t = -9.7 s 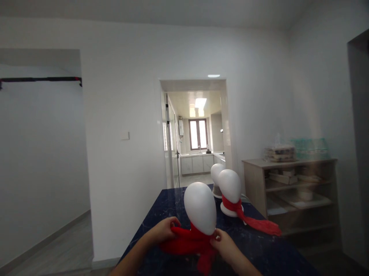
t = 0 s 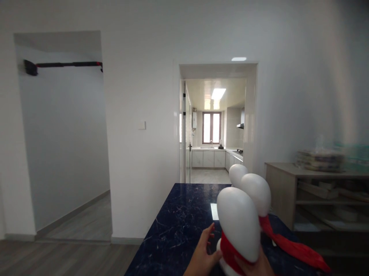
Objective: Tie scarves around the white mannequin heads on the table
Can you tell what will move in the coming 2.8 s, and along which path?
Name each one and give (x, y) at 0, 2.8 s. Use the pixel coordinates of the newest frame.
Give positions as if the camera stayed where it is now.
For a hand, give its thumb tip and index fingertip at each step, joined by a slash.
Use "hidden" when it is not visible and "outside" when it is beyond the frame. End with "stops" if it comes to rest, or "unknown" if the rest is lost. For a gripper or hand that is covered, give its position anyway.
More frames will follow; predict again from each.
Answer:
white mannequin head: (238, 225) (210, 213)
red scarf: (232, 256) (200, 235)
left hand: (223, 254)/(214, 226) (175, 218)/(173, 214)

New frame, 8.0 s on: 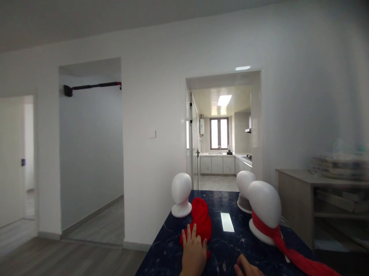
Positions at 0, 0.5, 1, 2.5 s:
white mannequin head: (265, 208) (265, 208) (264, 207) (235, 226)
red scarf: (283, 245) (283, 245) (276, 233) (233, 261)
left hand: (205, 240)/(203, 240) (221, 262)/(226, 258) (219, 260)/(222, 258) (230, 262)/(232, 259)

